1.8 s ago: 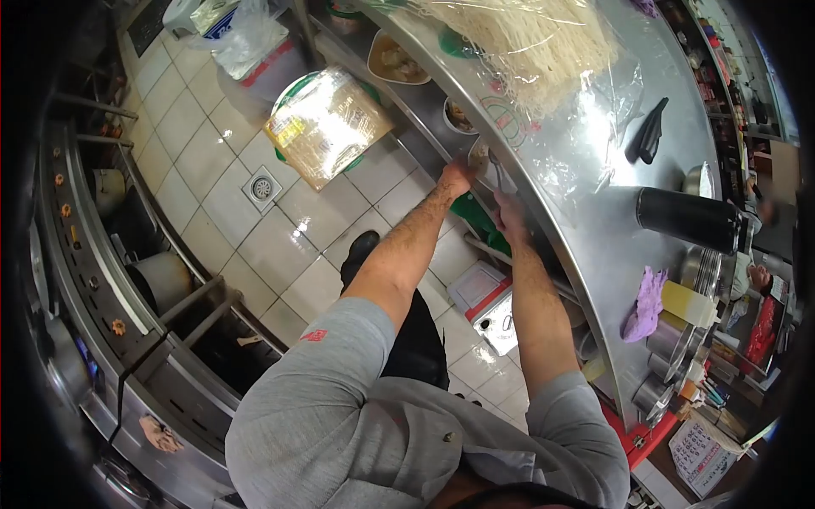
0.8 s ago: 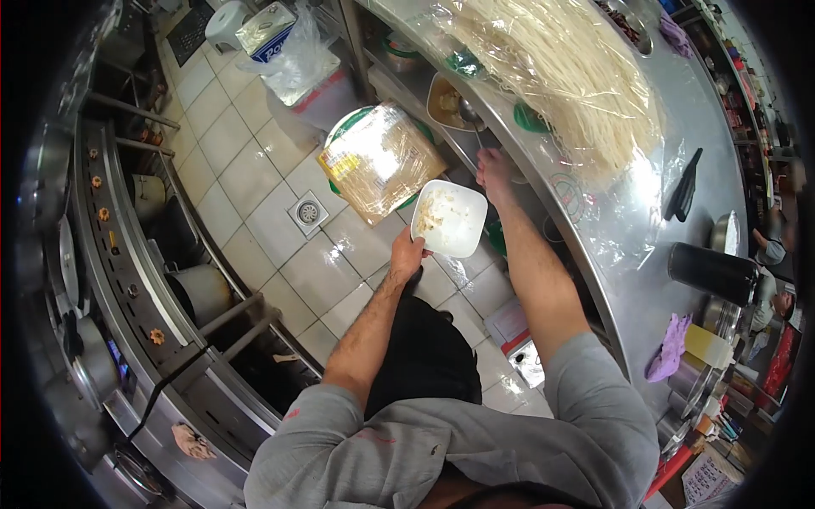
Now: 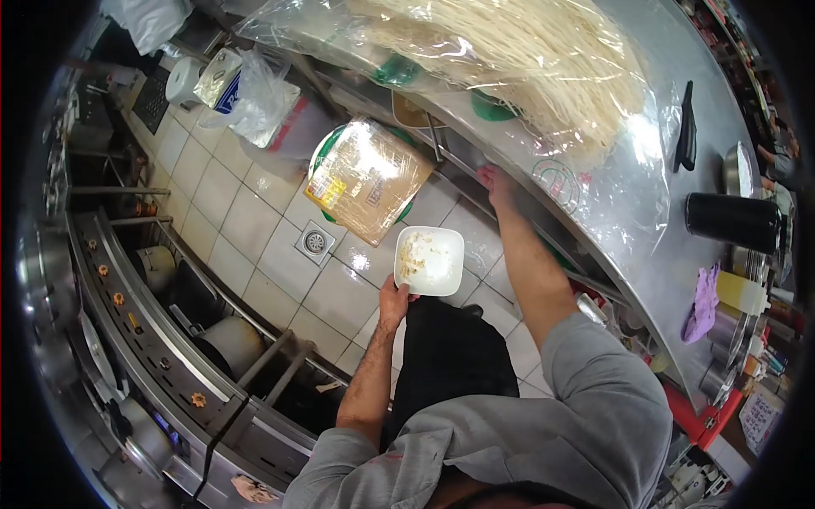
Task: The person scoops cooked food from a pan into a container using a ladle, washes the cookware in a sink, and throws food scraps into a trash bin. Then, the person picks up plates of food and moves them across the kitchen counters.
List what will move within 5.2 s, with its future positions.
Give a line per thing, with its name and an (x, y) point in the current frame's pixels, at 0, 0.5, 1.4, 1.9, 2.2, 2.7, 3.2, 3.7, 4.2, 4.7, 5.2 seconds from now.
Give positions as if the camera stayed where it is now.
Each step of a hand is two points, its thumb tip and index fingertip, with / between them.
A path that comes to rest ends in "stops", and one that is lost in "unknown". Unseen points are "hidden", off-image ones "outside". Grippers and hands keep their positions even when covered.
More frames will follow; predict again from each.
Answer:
white square bowl: (429, 261) (466, 269) (610, 438) (618, 469) (619, 474) (616, 494) (620, 496) (632, 502) (650, 493) (657, 488) (661, 490)
small round bowl with fish scraps: (504, 199) (512, 257) (627, 472) (626, 484) (626, 488) (619, 505) (625, 504) (637, 507) (653, 498) (660, 492) (664, 493)
left hand: (403, 283)/(406, 272) (441, 278)/(446, 267) (608, 432)/(610, 429) (628, 454)/(624, 454) (629, 460)/(626, 461) (625, 485)/(623, 485) (631, 488)/(628, 487) (655, 486)/(655, 483) (669, 428)/(671, 425) (674, 439)/(674, 437) (665, 451)/(664, 451)
right hand: (496, 158)/(496, 152) (516, 266)/(523, 250) (616, 466)/(617, 461) (611, 487)/(607, 479) (610, 491)/(609, 482) (607, 505)/(606, 499) (611, 504)/(613, 499) (627, 508)/(627, 505) (646, 497)/(645, 495) (654, 491)/(654, 489) (658, 493)/(659, 491)

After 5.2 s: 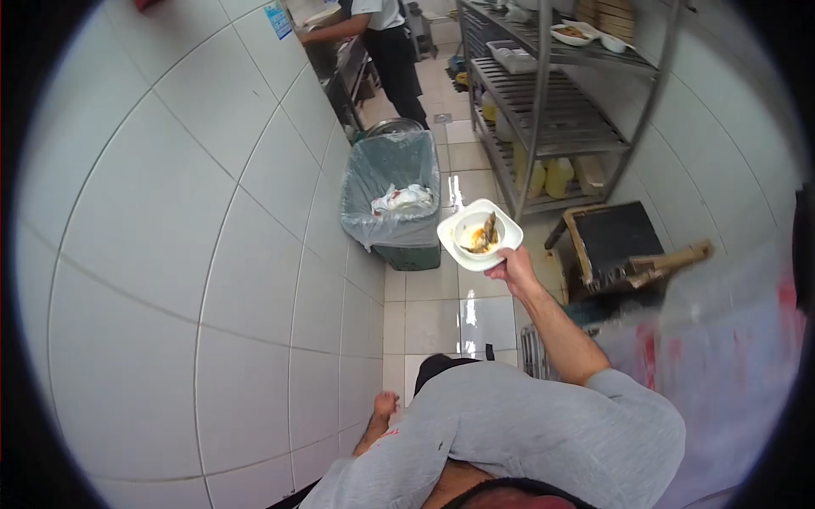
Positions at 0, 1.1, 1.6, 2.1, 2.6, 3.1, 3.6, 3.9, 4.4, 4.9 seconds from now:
white square bowl: (480, 235) (325, 95) hidden hidden hidden hidden hidden hidden hidden hidden
small round bowl with fish scraps: (479, 233) (323, 93) hidden hidden hidden hidden hidden hidden hidden hidden
left hand: (395, 390)/(398, 394) (473, 315)/(470, 318) (495, 301)/(491, 304) (508, 353)/(500, 358) (440, 426)/(446, 427) (450, 479)/(455, 468) outside outside outside (178, 506)/(180, 506)
right hand: (500, 249)/(492, 240) (330, 92)/(328, 94) (312, 107)/(312, 110) (348, 136)/(350, 141) (315, 376)/(314, 379) outside (295, 498)/(297, 493) (281, 487)/(283, 484) (214, 495)/(218, 492) (203, 454)/(209, 449)

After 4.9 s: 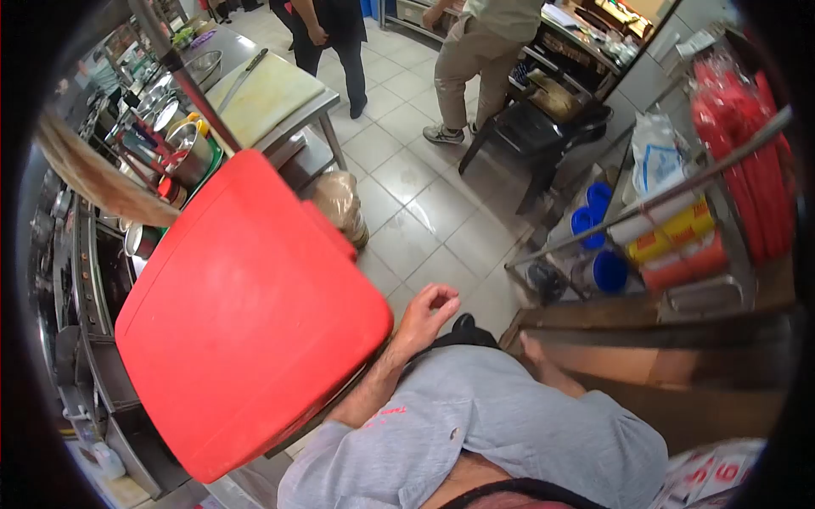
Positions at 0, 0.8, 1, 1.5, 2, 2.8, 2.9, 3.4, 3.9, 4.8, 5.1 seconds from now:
left hand: (456, 301)/(454, 292) (395, 256)/(398, 261) (398, 227)/(394, 229) (381, 83)/(382, 90) (404, 90)/(402, 95) (406, 14)/(405, 19) (400, 31)/(395, 37) (402, 15)/(401, 18) (363, 2)/(362, 4) outside outside
right hand: (518, 335)/(518, 339) (494, 162)/(497, 172) (510, 176)/(515, 183) (479, 96)/(479, 101) (482, 50)/(484, 54) (466, 17)/(467, 20) (460, 9)/(460, 11) outside outside outside outside

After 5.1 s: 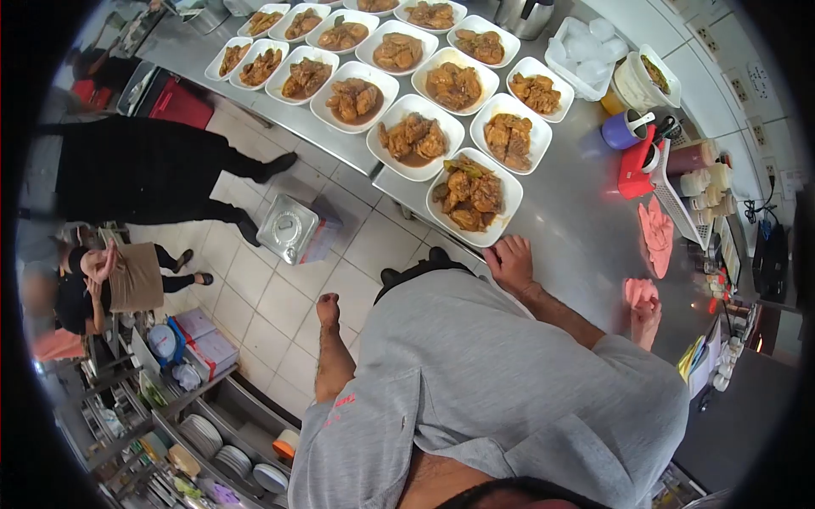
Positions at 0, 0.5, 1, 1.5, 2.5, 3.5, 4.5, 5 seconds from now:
left hand: (335, 293)/(335, 292) (334, 294)/(333, 291) (335, 289)/(335, 286) (337, 282)/(340, 282) (348, 269)/(349, 267) (367, 246)/(366, 250) (383, 254)/(383, 255) (430, 230)/(445, 225)
right hand: (487, 249)/(493, 246) (492, 246)/(499, 242) (495, 242)/(501, 241) (494, 242)/(501, 242) (496, 240)/(501, 240) (540, 178)/(542, 168) (502, 161)/(496, 153) (533, 144)/(524, 143)

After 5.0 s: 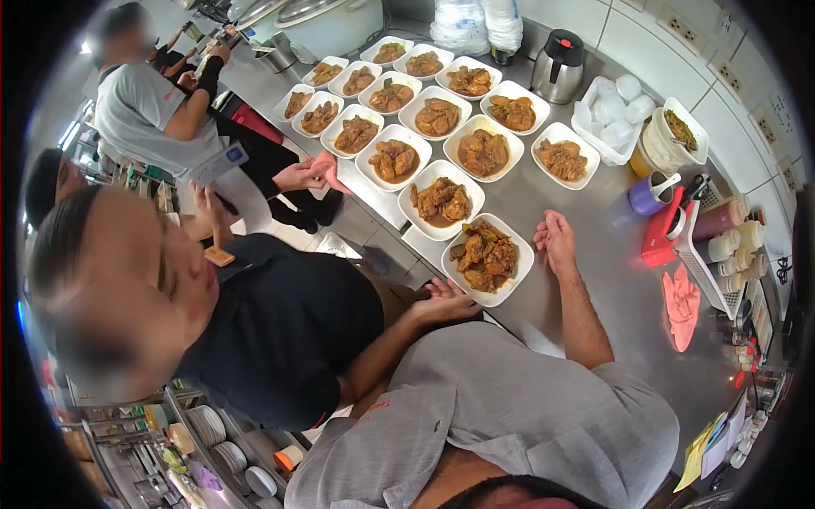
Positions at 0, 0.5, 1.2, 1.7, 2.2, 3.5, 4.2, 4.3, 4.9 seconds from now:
left hand: (447, 285)/(460, 283) (413, 345)/(419, 342) (364, 390)/(364, 390) (303, 347)/(305, 344) (270, 289)/(275, 284) (217, 128)/(223, 123) (234, 113)/(240, 109) (253, 112)/(257, 108) (288, 111)/(289, 105)
right hand: (551, 211)/(544, 210) (570, 266)/(565, 263) (565, 295)/(563, 292) (486, 358)/(489, 355) (393, 366)/(401, 362) (232, 235)/(244, 226) (246, 243)/(262, 238) (248, 238)/(264, 234) (254, 228)/(270, 224)

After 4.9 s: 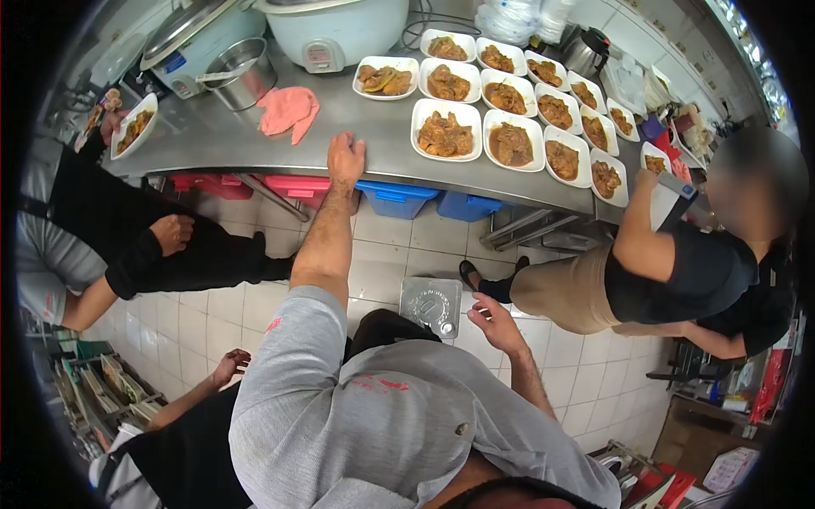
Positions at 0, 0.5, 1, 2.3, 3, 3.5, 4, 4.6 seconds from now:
white bowl of stewed chicken: (512, 143) (512, 143) (512, 143) (436, 111) (495, 145) (505, 137) (500, 131) (510, 139)
left hand: (360, 139)/(350, 131) (367, 132)/(365, 131) (350, 102)/(352, 103) (375, 91)/(380, 92) (416, 41)/(413, 41) (415, 41)/(413, 41) (430, 41)/(426, 39) (435, 55)/(432, 55)
right hand: (470, 311)/(475, 293) (467, 268)/(477, 258) (487, 178)/(500, 179) (460, 111)/(458, 113) (509, 157)/(507, 159) (519, 150)/(514, 155) (512, 142)/(510, 145) (520, 154)/(520, 158)

